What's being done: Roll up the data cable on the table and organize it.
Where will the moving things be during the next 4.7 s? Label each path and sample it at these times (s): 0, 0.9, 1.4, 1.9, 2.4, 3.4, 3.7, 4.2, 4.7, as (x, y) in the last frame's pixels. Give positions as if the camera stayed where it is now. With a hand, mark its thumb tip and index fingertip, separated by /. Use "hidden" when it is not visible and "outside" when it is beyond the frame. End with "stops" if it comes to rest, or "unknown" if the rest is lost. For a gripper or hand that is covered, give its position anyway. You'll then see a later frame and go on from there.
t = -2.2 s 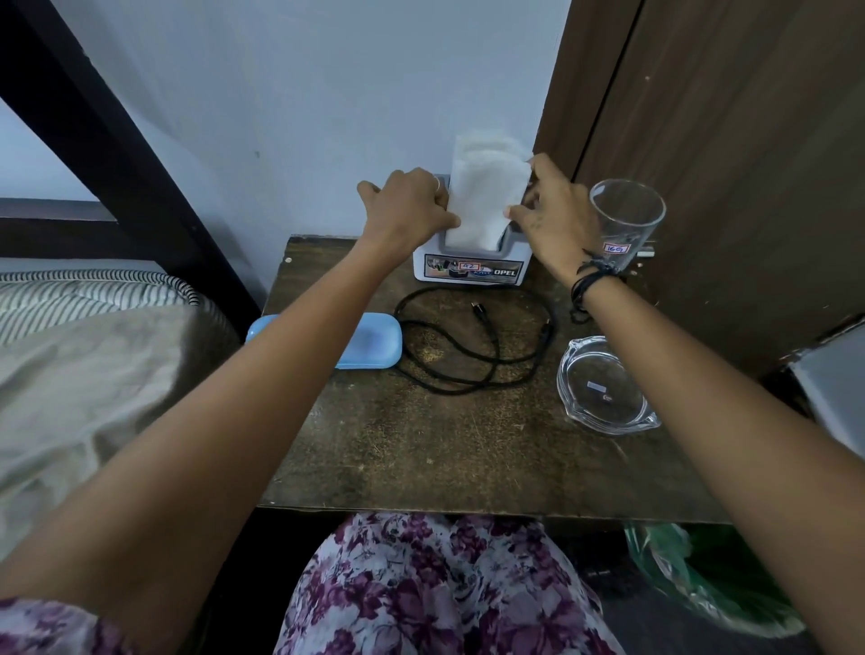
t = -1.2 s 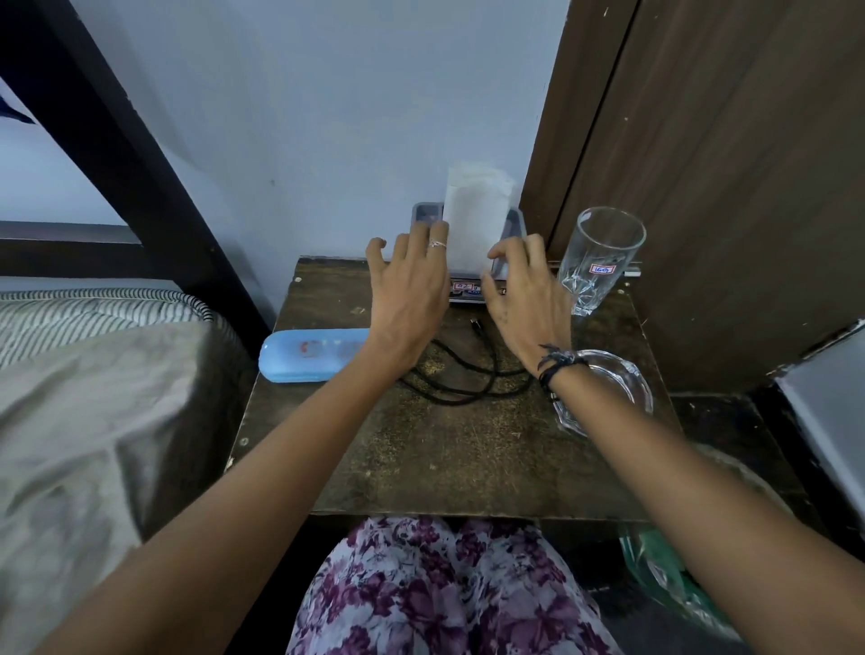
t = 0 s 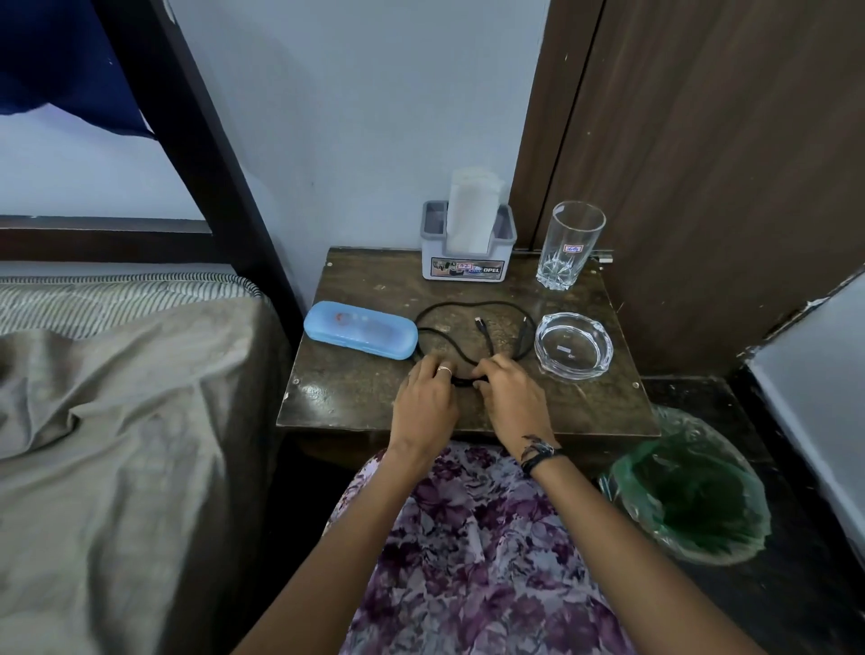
blue glasses case: (361, 330) (361, 329) (370, 279) (348, 259) stops
black data cable: (472, 344) (481, 344) (481, 344) (481, 344) (481, 344) (461, 353) (454, 349) (455, 346) (441, 354)
left hand: (444, 380)/(451, 359) (400, 332)/(354, 330) (359, 303)/(343, 285) (335, 283)/(324, 269) (349, 304)/(340, 287) (439, 335)/(452, 353) (443, 321)/(456, 349) (455, 280)/(467, 293) (428, 262)/(447, 246)
right hand: (481, 376)/(473, 370) (399, 330)/(404, 315) (372, 302)/(379, 295) (345, 280)/(362, 288) (398, 305)/(401, 292) (483, 379)/(482, 354) (455, 345)/(469, 327) (465, 291)/(448, 269) (450, 286)/(443, 277)

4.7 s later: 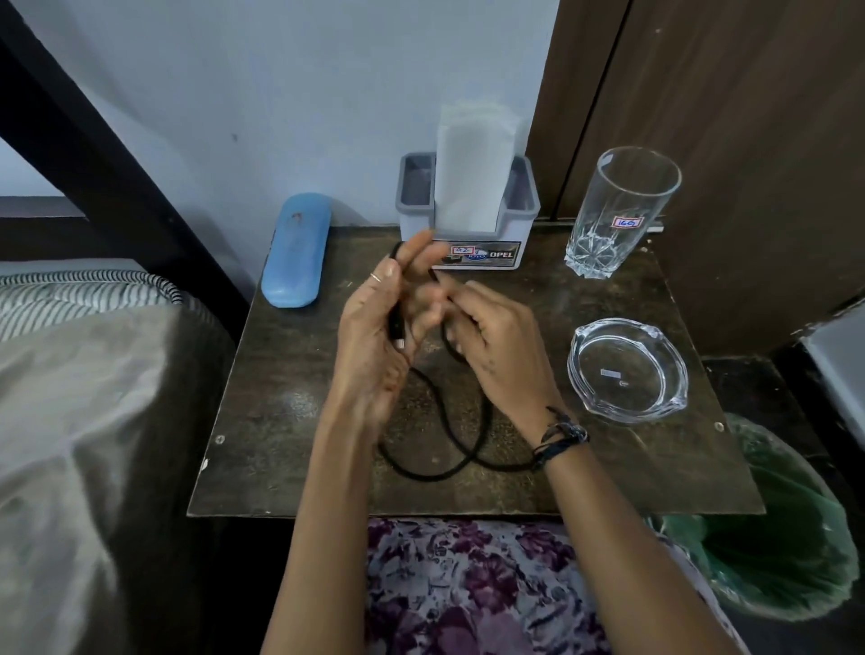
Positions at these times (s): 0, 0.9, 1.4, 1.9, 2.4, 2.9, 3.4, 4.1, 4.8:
black data cable: (434, 378) (420, 339) (395, 332) (427, 324) (379, 286) (367, 275) (412, 334) (352, 290) (414, 313)
left hand: (403, 260)/(434, 232) (420, 272)/(454, 313) (381, 266)/(392, 236) (439, 290)/(453, 330) (380, 258)/(386, 221) (393, 274)/(393, 283) (437, 314)/(421, 349) (359, 270)/(365, 236) (430, 309)/(434, 328)
right hand: (441, 295)/(431, 278) (464, 272)/(449, 271) (403, 340)/(415, 355) (456, 285)/(447, 280) (399, 314)/(383, 294) (416, 320)/(411, 318) (431, 305)/(443, 248) (381, 365)/(383, 300) (457, 299)/(443, 241)

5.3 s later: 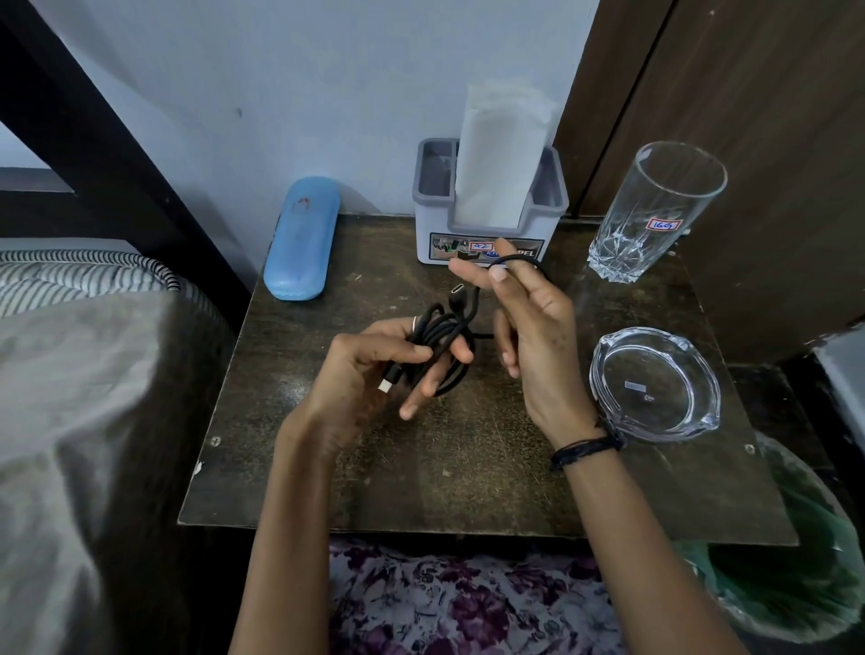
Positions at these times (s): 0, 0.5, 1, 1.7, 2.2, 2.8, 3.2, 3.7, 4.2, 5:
black data cable: (438, 343) (437, 365) (414, 309) (403, 296) (450, 357) (457, 354) (450, 339) (426, 310) (423, 308) (427, 316)
left hand: (432, 350)/(472, 362) (442, 334)/(491, 368) (407, 283)/(466, 284) (412, 300)/(439, 304) (474, 347)/(495, 383) (459, 340)/(464, 346) (448, 321)/(466, 281) (419, 294)/(440, 252) (419, 282)/(440, 264) (425, 286)/(439, 299)
right hand: (498, 263)/(478, 256) (531, 254)/(514, 234) (519, 262)/(514, 247) (425, 325)/(416, 313) (465, 287)/(444, 271) (474, 283)/(464, 279) (494, 275)/(475, 288) (484, 282)/(476, 280) (514, 264)/(508, 240) (482, 290)/(476, 262)

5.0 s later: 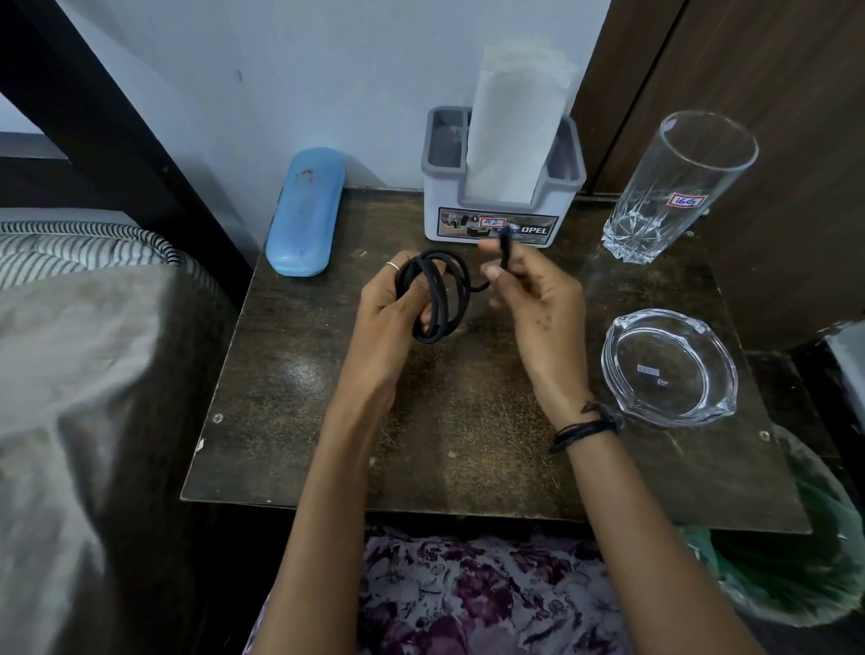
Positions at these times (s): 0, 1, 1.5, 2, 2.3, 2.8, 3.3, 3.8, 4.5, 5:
black data cable: (435, 294) (428, 300) (438, 298) (449, 301) (427, 302) (422, 300) (453, 302) (417, 296) (395, 305) (380, 310)
left hand: (434, 263)/(448, 276) (410, 289)/(416, 285) (442, 292)/(430, 250) (434, 270)/(445, 274) (396, 283)/(412, 280) (401, 284)/(417, 286) (431, 280)/(448, 294) (386, 283)/(383, 252) (364, 291)/(349, 269) (344, 309)/(361, 292)
right hand: (492, 268)/(486, 239) (437, 293)/(425, 256) (450, 283)/(435, 263) (450, 284)/(440, 256) (451, 289)/(445, 264) (465, 283)/(461, 282) (489, 267)/(488, 265) (455, 280)/(439, 273) (411, 315)/(406, 289) (445, 304)/(429, 322)

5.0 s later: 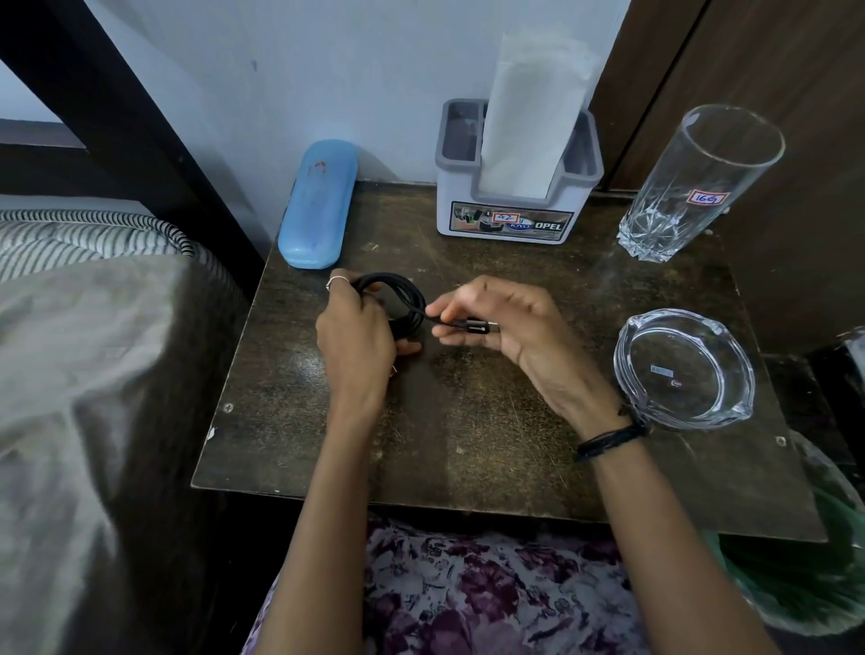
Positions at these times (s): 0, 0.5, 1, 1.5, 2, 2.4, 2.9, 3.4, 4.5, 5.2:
black data cable: (391, 304) (402, 293) (417, 292) (428, 291) (439, 302) (456, 302) (446, 290) (432, 288) (416, 286) (383, 202)
left hand: (355, 302)/(372, 285) (383, 288)/(395, 277) (404, 284)/(414, 276) (424, 293)/(434, 284) (438, 296)/(448, 279) (444, 293)/(455, 289) (438, 279)/(452, 270) (406, 277)/(427, 269) (381, 279)/(368, 284) (395, 255)/(393, 225)
right hand: (457, 299)/(441, 317) (438, 338)/(448, 311) (451, 306)/(450, 288) (452, 310)/(474, 311) (488, 274)/(491, 273) (492, 278)/(490, 270) (476, 284)/(485, 278) (440, 284)/(444, 309) (435, 304)/(451, 273) (402, 225)/(411, 222)

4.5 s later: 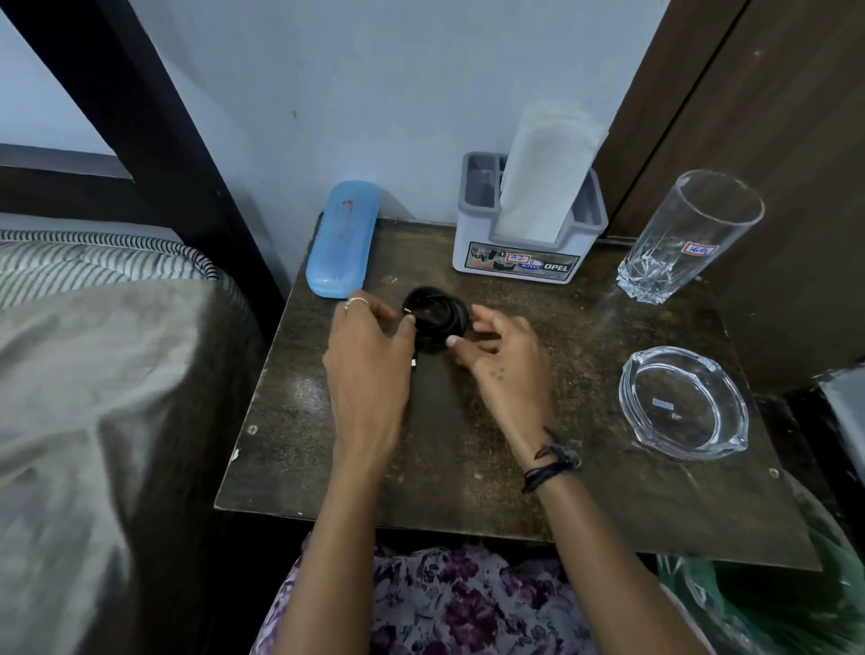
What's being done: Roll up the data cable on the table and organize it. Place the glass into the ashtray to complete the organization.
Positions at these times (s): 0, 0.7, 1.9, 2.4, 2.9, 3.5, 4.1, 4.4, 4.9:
black data cable: (434, 317) (404, 239) stops
clear glass ashtray: (683, 402) (683, 402) (685, 403) (648, 365) (619, 344) (609, 345) stops
tall clear drinking glass: (685, 238) (685, 238) (685, 238) (685, 238) (687, 239) (700, 222) (673, 303) (650, 303) (638, 306)
left hand: (406, 310)/(393, 315) (416, 288)/(414, 260) (690, 472)/(658, 337) (657, 427)/(622, 303) (627, 405)/(600, 287) (611, 403)/(584, 282) (608, 403)/(580, 274) (615, 400)/(584, 274) (622, 397)/(591, 270)
right hand: (452, 335)/(466, 307) (421, 261)/(428, 258) (757, 401)/(743, 384) (710, 365)/(704, 350) (665, 289)/(699, 260) (652, 241)/(718, 205) (613, 322)/(699, 273) (597, 322)/(671, 276) (585, 327)/(662, 289)

